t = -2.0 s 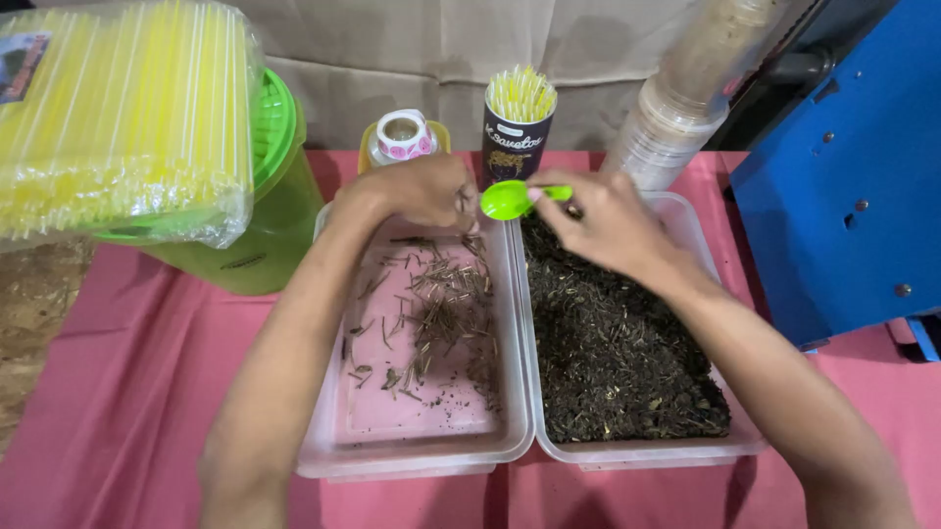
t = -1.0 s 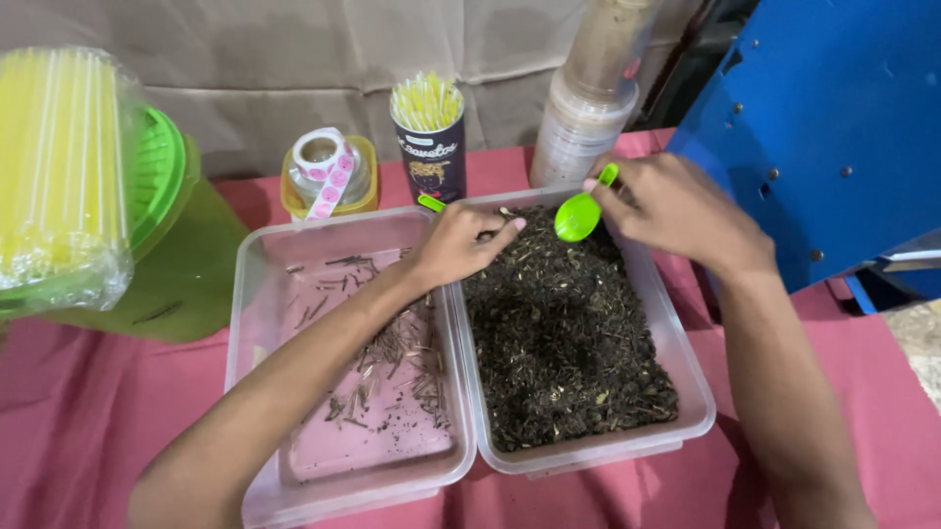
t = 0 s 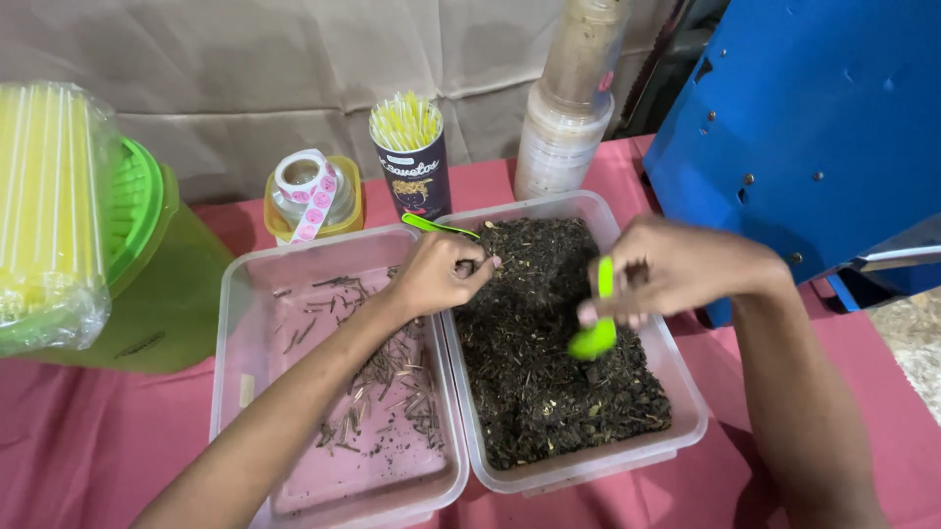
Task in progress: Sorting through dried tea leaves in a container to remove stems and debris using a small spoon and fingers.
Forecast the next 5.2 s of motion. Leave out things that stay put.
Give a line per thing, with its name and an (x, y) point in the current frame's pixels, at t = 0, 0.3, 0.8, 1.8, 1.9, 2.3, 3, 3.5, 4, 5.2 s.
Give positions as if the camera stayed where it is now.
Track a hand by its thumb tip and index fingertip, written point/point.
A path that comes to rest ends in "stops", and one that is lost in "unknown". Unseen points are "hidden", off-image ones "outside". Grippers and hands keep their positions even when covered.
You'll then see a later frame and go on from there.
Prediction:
green plastic spoon: (600, 323) (601, 401) (570, 346) (574, 320) (569, 362) (544, 408) (511, 404) (541, 315) (561, 241) (523, 226)
left hand: (495, 266)/(463, 282) (491, 269)/(463, 283) (489, 269)/(490, 263) (485, 258)/(495, 246) (490, 262)/(489, 260) (492, 261)/(473, 284) (499, 259)/(474, 277) (499, 259)/(481, 273) (488, 261)/(500, 252) (474, 264)/(486, 244)
right hand: (588, 323)/(609, 328) (580, 398)/(609, 384) (557, 338)/(574, 345) (587, 312)/(579, 313) (581, 361)/(577, 357) (559, 390)/(553, 393) (524, 405)/(523, 401) (557, 317)/(545, 310) (581, 247)/(580, 251) (538, 228)/(529, 233)

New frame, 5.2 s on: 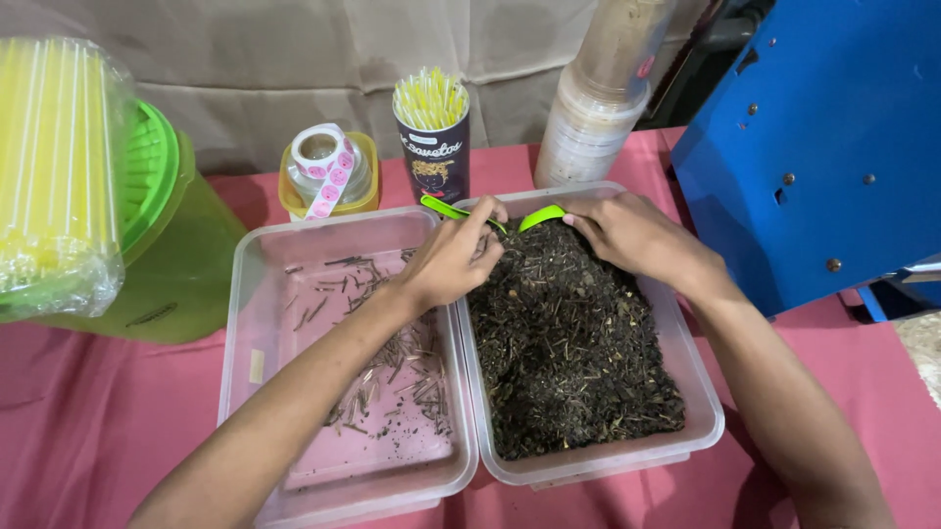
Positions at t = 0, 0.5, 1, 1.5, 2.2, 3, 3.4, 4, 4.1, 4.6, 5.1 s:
green plastic spoon: (545, 215) (538, 219) (527, 243) (582, 233) (594, 206) (606, 225) (620, 215) (622, 224) (624, 224) (604, 247) (625, 281)
left hand: (493, 251)/(506, 231) (473, 215)/(486, 203) (485, 227)/(496, 224) (498, 241)/(507, 243) (495, 265)/(518, 256) (501, 262)/(517, 261) (523, 256)/(528, 242) (519, 263)/(530, 257) (518, 264)/(525, 260) (516, 262)/(524, 258) (516, 255)/(522, 249)
right hand: (561, 218)/(551, 223) (562, 223)/(527, 212) (547, 244)/(519, 235) (601, 239)/(573, 226) (610, 219)/(599, 195) (611, 208)/(612, 203) (627, 181)/(643, 200) (633, 197)/(643, 206) (638, 198)/(650, 208) (609, 217)/(603, 221) (631, 273)/(635, 271)

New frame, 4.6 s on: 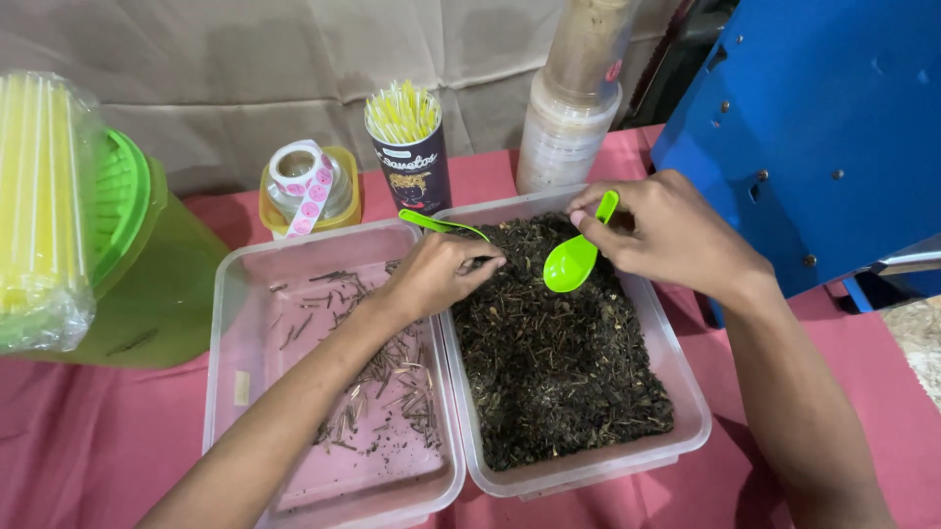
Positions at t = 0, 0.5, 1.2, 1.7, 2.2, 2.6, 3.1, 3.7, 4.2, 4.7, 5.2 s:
green plastic spoon: (578, 254) (602, 286) (606, 351) (571, 333) (568, 349) (568, 294) (563, 261) (590, 204) (599, 218) (596, 216) (566, 206)
left hand: (497, 270)/(506, 266) (497, 263)/(503, 256) (495, 268)/(502, 263) (492, 275)/(499, 271) (495, 268)/(500, 264) (496, 272)/(500, 267) (491, 265)/(506, 249) (489, 264)/(506, 251) (490, 261)/(504, 252) (499, 265)/(517, 251) (497, 264)/(514, 245)
right hand: (581, 223)/(575, 228) (607, 279)/(611, 276) (601, 337)/(605, 333) (606, 313)/(595, 324) (591, 358)/(572, 336) (580, 308)/(571, 303) (566, 269)/(572, 264) (607, 221)/(597, 201) (626, 220)/(607, 209) (611, 207)/(614, 208) (561, 195)/(558, 196)

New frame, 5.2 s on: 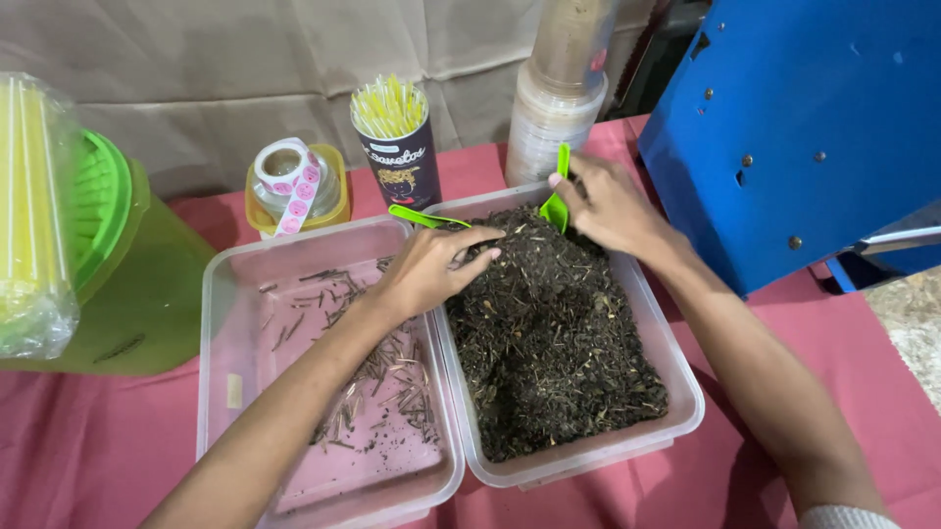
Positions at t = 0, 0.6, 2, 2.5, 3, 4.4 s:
green plastic spoon: (557, 198) (536, 205) (527, 197) (544, 206) (556, 211) (552, 234)
left hand: (490, 258)/(506, 239) (486, 259)/(503, 231) (482, 252)/(490, 247) (483, 257)/(490, 252) (483, 252)/(485, 247) (503, 287)/(473, 261)
right hand: (552, 187)/(549, 189) (529, 205)/(526, 210) (532, 210)/(532, 203) (548, 194)/(539, 201) (579, 196)/(564, 195) (546, 246)/(551, 253)

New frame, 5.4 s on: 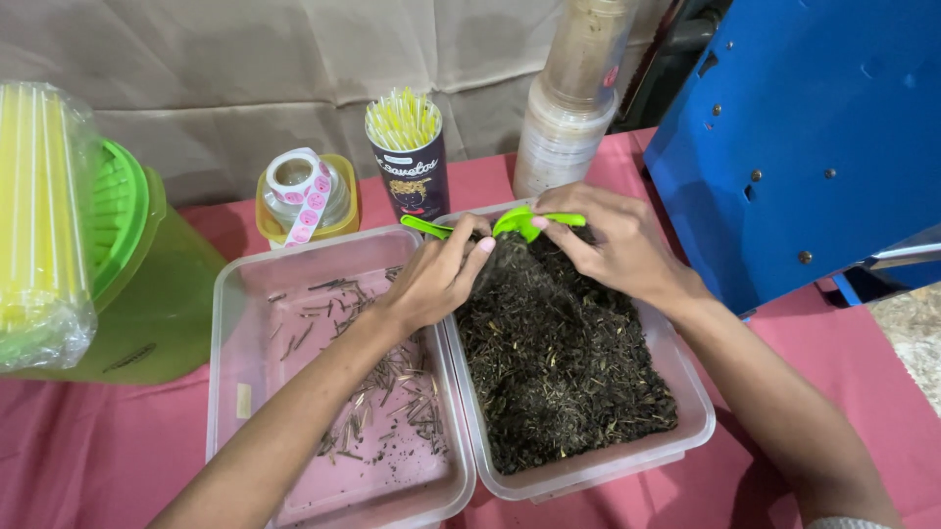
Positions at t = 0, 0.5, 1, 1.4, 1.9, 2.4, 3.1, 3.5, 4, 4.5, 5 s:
green plastic spoon: (529, 222) (556, 257) (578, 310) (572, 441) (544, 391) (562, 321) (586, 256) (574, 227) (587, 234) (520, 279) (522, 279)
left hand: (487, 251)/(493, 239) (488, 256)/(490, 246) (489, 261)/(491, 249) (493, 253)/(494, 247) (488, 265)/(497, 251) (490, 261)/(499, 248) (487, 264)/(496, 250) (487, 260)/(498, 249) (489, 261)/(500, 250) (467, 255)/(486, 230) (472, 270)/(458, 288)
right hand: (533, 221)/(528, 216) (550, 262)/(534, 259) (588, 316)/(588, 303) (573, 454)/(599, 428) (548, 388)/(560, 402) (567, 323)/(550, 337) (576, 250)/(590, 244) (594, 229)/(583, 226) (603, 233)/(606, 232) (534, 274)/(535, 273) (534, 268)/(542, 265)

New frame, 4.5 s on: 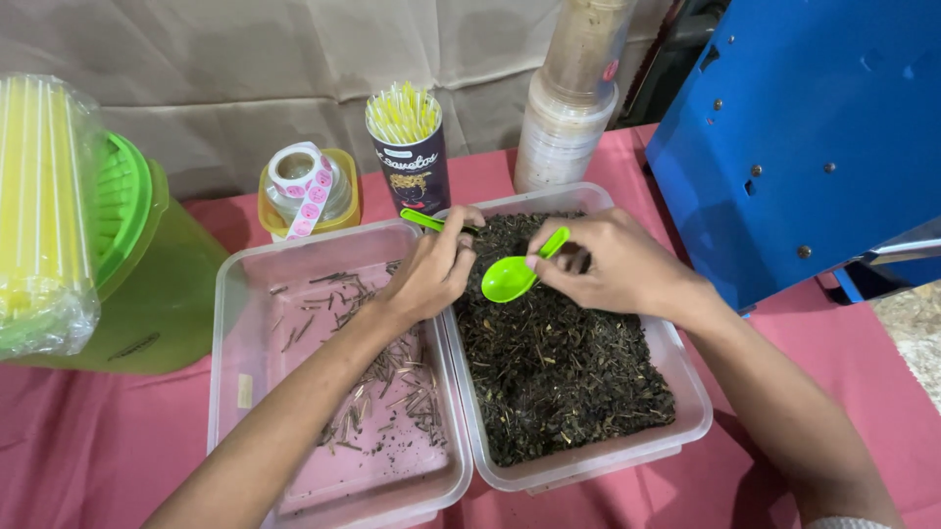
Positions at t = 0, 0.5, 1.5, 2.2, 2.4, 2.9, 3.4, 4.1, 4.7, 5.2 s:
green plastic spoon: (519, 272) (521, 272) (530, 256) (547, 232) (548, 232) (568, 199) (573, 211) (559, 229) (610, 281) (557, 226)
left hand: (467, 249)/(486, 224) (472, 264)/(458, 282) (472, 270)/(488, 269) (490, 265)/(507, 254) (490, 264)/(509, 257) (486, 256)/(488, 257) (489, 255)/(495, 252) (496, 254)/(499, 249) (499, 264)/(507, 257) (496, 268)/(510, 257)
right hand: (532, 267)/(533, 266) (533, 261)/(541, 258) (536, 238)/(538, 240) (557, 211)/(553, 211) (559, 212)/(555, 210) (582, 195)/(570, 196) (583, 210)/(598, 216) (575, 226)/(561, 230) (590, 267)/(635, 274) (570, 207)/(573, 217)

